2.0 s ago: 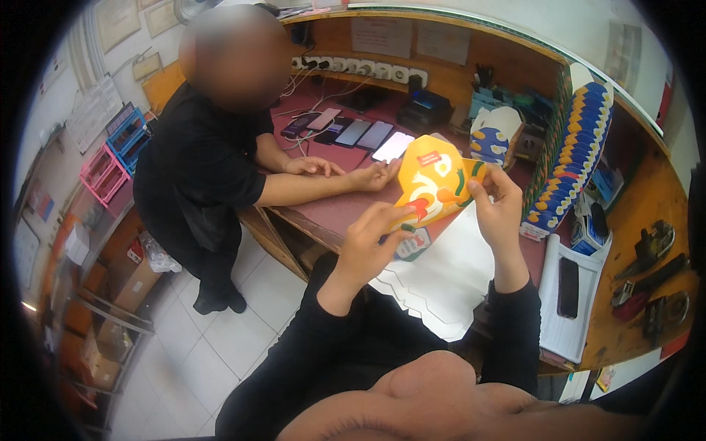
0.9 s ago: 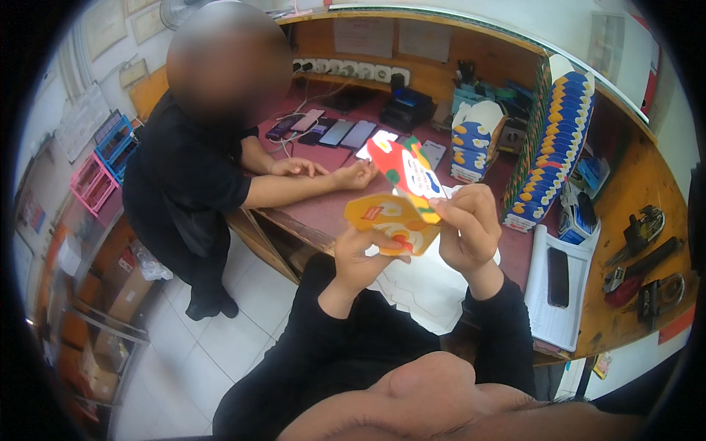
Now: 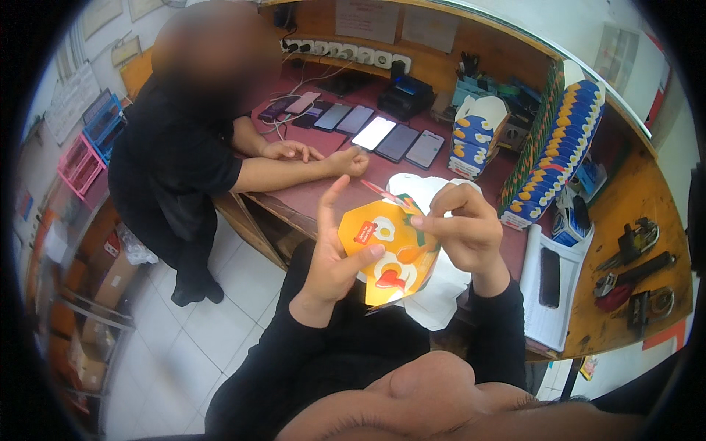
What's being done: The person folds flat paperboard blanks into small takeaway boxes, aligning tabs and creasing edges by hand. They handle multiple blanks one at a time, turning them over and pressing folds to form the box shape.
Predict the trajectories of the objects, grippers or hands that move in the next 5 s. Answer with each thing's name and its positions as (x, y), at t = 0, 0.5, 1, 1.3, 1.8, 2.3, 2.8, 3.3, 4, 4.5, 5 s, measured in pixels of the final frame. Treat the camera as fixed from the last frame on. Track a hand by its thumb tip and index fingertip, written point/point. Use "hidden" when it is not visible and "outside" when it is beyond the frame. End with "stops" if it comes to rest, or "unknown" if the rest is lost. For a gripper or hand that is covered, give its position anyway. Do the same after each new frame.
colorful printed paperboard takeaway box: (392, 245) (393, 248) (398, 257) (419, 240) (429, 207) (408, 184) (402, 203) (401, 205) (407, 230) stops
left hand: (385, 252)/(349, 178) (386, 252)/(359, 194) (393, 275)/(366, 217) (408, 264)/(394, 201) (387, 248)/(406, 229) (392, 239)/(395, 224) (398, 256)/(393, 257) (387, 232)/(400, 229) (399, 258)/(395, 253) (388, 259)/(402, 238) (393, 263)/(398, 227)
right hand: (431, 228)/(414, 226) (443, 253)/(424, 246) (431, 279)/(426, 216) (443, 252)/(444, 228) (438, 207)/(454, 196) (434, 208)/(448, 191) (426, 243)/(417, 175) (423, 229)/(417, 156) (409, 246)/(399, 173) stops

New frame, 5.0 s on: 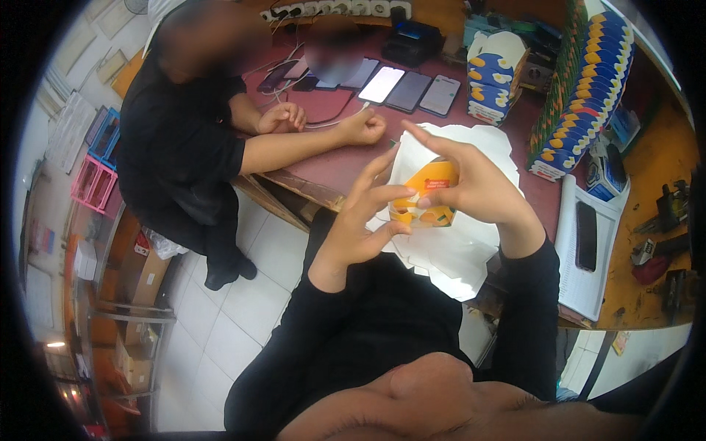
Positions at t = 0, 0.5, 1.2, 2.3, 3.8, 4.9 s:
colorful printed paperboard takeaway box: (424, 190) (422, 194) (427, 200) (424, 192) (438, 163) (396, 161)
left hand: (411, 230)/(412, 190) (412, 224)/(407, 190) (412, 236)/(405, 216) (406, 215)/(400, 185) (390, 201)/(384, 188) (379, 207)/(349, 148)
right hand: (429, 204)/(403, 126) (429, 206)/(395, 148) (433, 209)/(401, 156) (437, 197)/(417, 168) (512, 153)/(503, 88) (454, 145)/(465, 117)

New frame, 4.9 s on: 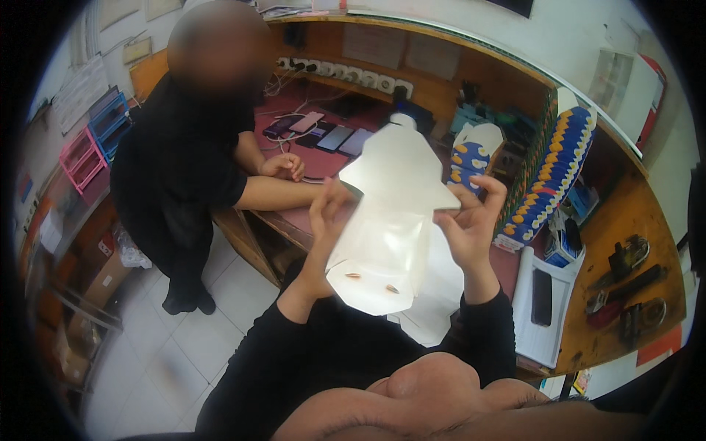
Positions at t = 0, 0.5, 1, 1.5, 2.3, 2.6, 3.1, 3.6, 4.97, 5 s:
colorful printed paperboard takeaway box: (388, 220) (420, 180) (378, 210) (387, 218) (384, 228) (391, 239) (367, 257) (373, 252) (380, 241) (379, 240)
left hand: (367, 257)/(349, 204) (323, 210)/(337, 196) (370, 225)/(372, 205) (381, 237)/(378, 215) (399, 251)/(399, 218) (393, 260)/(394, 243) (373, 241)/(368, 230) (383, 245)/(380, 235) (388, 290)/(408, 285) (388, 288)/(407, 284)
right hand: (436, 213)/(448, 192) (449, 213)/(447, 215) (419, 259)/(416, 247) (422, 249)/(430, 258) (405, 258)/(426, 208) (416, 233)/(419, 206) (392, 249)/(392, 241) (390, 260)/(389, 230) (420, 275)/(403, 209) (420, 279)/(401, 206)

